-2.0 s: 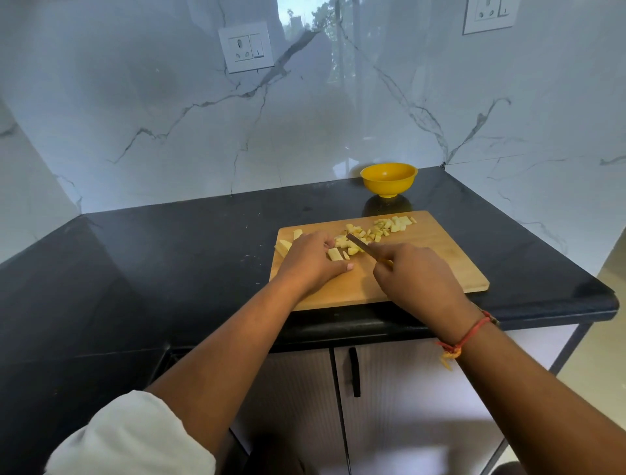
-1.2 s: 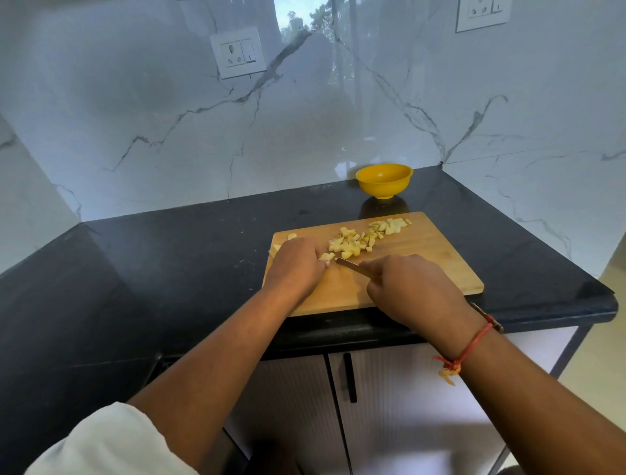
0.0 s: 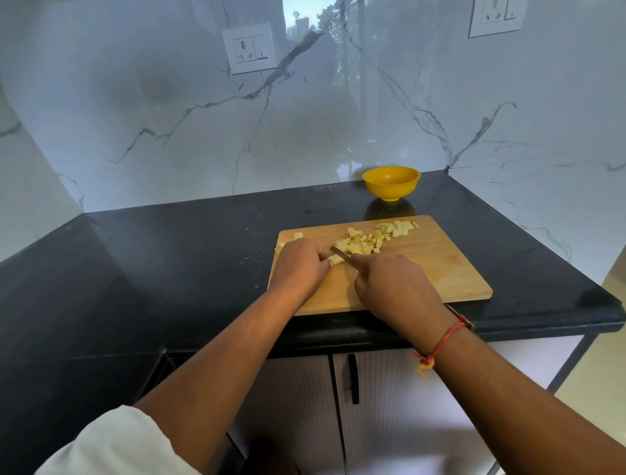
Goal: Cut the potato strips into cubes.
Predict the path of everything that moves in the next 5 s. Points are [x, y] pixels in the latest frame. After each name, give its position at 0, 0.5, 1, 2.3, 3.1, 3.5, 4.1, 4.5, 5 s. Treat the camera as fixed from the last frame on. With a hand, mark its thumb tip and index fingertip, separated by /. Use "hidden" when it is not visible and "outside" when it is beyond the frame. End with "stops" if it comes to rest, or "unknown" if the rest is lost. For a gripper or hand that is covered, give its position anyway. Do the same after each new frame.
small kitchen knife: [345, 257] [345, 262] [356, 266] [353, 265] [341, 264] [353, 266] [340, 263] [338, 264] [350, 263]
left hand: [333, 255]/[332, 260] [329, 255]/[328, 272] [331, 256]/[334, 266] [333, 256]/[331, 258] [329, 255]/[327, 262] [330, 256]/[329, 258] [327, 260]/[325, 254] stops
right hand: [357, 267]/[345, 243] [357, 275]/[341, 258] [379, 278]/[356, 249] [365, 269]/[348, 247] [353, 277]/[338, 256] [375, 279]/[352, 248] [353, 269]/[338, 249] [353, 278]/[338, 258] [371, 276]/[349, 247]

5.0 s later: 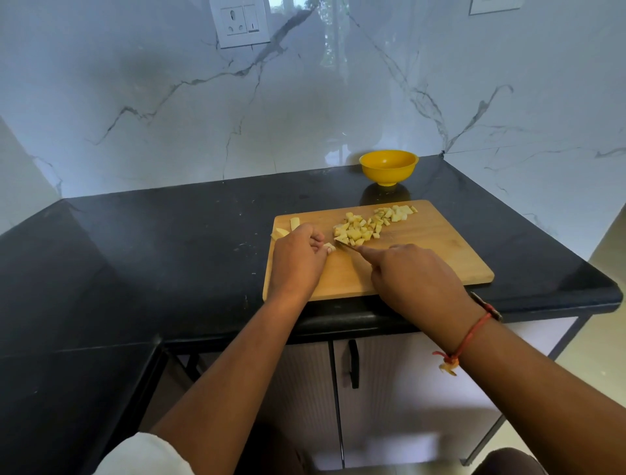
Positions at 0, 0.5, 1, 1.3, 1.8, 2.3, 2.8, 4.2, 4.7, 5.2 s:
small kitchen knife: [351, 248] [339, 249] [343, 254] [355, 243] [364, 219] [357, 222] [352, 224] [361, 216] [365, 245] [353, 252]
potato strip: [294, 223] [294, 223] [294, 223] [294, 223] [294, 223] [295, 224] [295, 226] [337, 247] [337, 248] [331, 256]
left hand: [332, 244]/[326, 239] [323, 246]/[323, 239] [325, 244]/[323, 239] [324, 243]/[323, 235] [348, 242]/[336, 230] [333, 226]/[331, 215] [306, 241]/[297, 223] [342, 236]/[345, 226] [336, 254]/[336, 241] [334, 268]/[330, 250]
right hand: [373, 261]/[350, 231] [349, 255]/[333, 236] [361, 268]/[340, 248] [376, 251]/[356, 229] [378, 232]/[369, 214] [372, 235]/[363, 214] [370, 238]/[361, 216] [375, 231]/[366, 211] [376, 249]/[364, 227] [361, 257]/[351, 241]

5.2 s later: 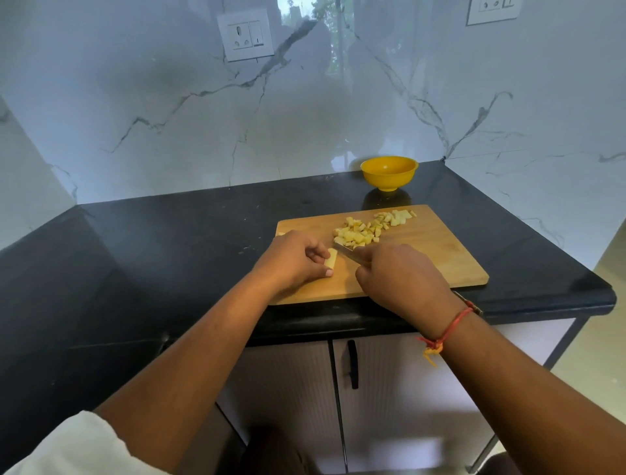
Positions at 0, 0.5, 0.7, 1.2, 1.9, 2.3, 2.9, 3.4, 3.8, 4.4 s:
small kitchen knife: [351, 255] [347, 246] [343, 246] [337, 243] [336, 245] [344, 255] [356, 263] [369, 259] [362, 232] [358, 232]
left hand: [333, 270]/[330, 253] [344, 261]/[328, 247] [342, 261]/[325, 243] [346, 260]/[316, 233] [343, 259]/[320, 238] [345, 259]/[321, 239] [345, 260]/[319, 238] [344, 260]/[320, 236] [354, 254]/[325, 233] [333, 253]/[325, 241]
right hand: [358, 259]/[349, 244] [354, 249]/[344, 234] [351, 246]/[341, 236] [347, 243]/[348, 243] [347, 254]/[349, 247] [358, 258]/[357, 252] [375, 266]/[371, 264] [396, 266]/[367, 247] [376, 244]/[364, 222] [373, 247]/[362, 225]

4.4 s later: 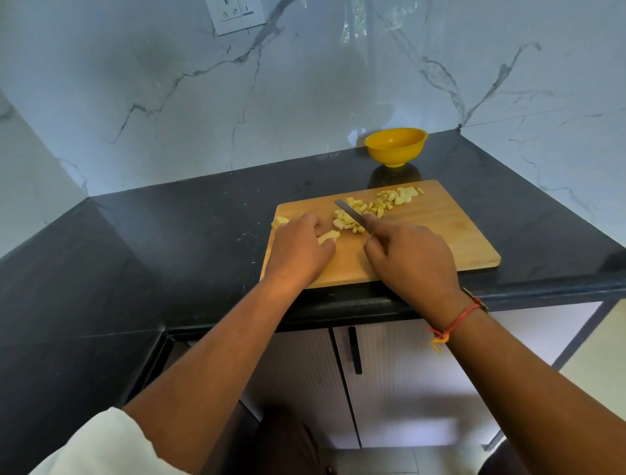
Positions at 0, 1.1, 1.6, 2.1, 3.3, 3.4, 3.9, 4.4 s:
small kitchen knife: [354, 214] [353, 232] [340, 236] [350, 240] [343, 243] [346, 246] [353, 234] [348, 241]
right hand: [370, 230]/[359, 206] [362, 241]/[347, 217] [354, 247]/[335, 225] [376, 258]/[353, 222] [356, 256]/[339, 234] [365, 261]/[345, 235] [367, 240]/[351, 218] [362, 247]/[347, 225]

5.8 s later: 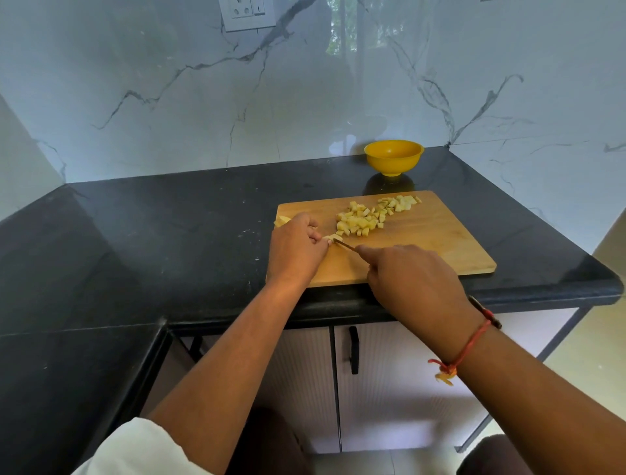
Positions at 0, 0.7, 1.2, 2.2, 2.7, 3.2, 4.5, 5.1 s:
small kitchen knife: [348, 247] [334, 242] [351, 246] [354, 209] [351, 210] [350, 209] [356, 239] [350, 238]
potato strip: [283, 220] [283, 220] [283, 220] [288, 222] [290, 223] [290, 220] [328, 237] [328, 235]
left hand: [332, 236]/[319, 222] [324, 238]/[316, 226] [325, 242]/[316, 227] [323, 211]/[326, 199] [307, 224]/[297, 214] [287, 219]/[288, 211] [327, 235]/[327, 231] [325, 231]/[323, 224]
right hand: [371, 257]/[350, 230] [344, 249]/[330, 232] [371, 258]/[352, 228] [368, 225]/[362, 201] [368, 225]/[360, 203] [367, 226]/[360, 203] [371, 246]/[359, 234] [361, 241]/[350, 218]

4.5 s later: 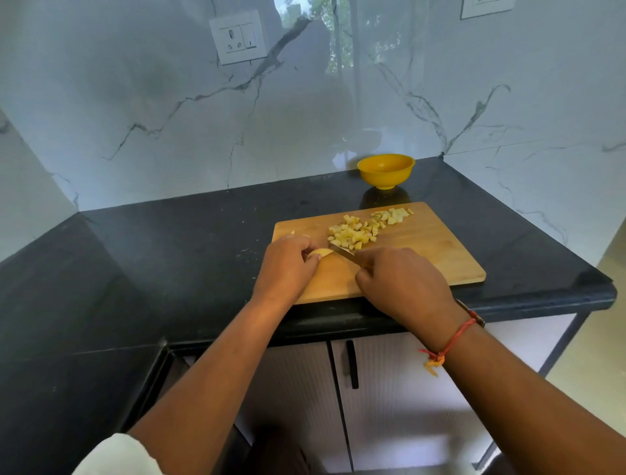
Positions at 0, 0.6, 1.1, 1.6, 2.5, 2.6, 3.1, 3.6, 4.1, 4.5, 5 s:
small kitchen knife: [346, 255] [341, 253] [332, 251] [340, 259] [355, 241] [356, 239] [333, 252] [326, 250] [328, 249] [337, 258] [351, 248]
right hand: [360, 260]/[350, 249] [351, 256]/[340, 234] [346, 260]/[328, 238] [364, 276]/[340, 241] [370, 240]/[361, 246] [369, 238]/[360, 236] [344, 255]/[329, 238] [346, 263]/[327, 232] [341, 258]/[327, 232] [347, 270]/[332, 248] [359, 251]/[358, 251]

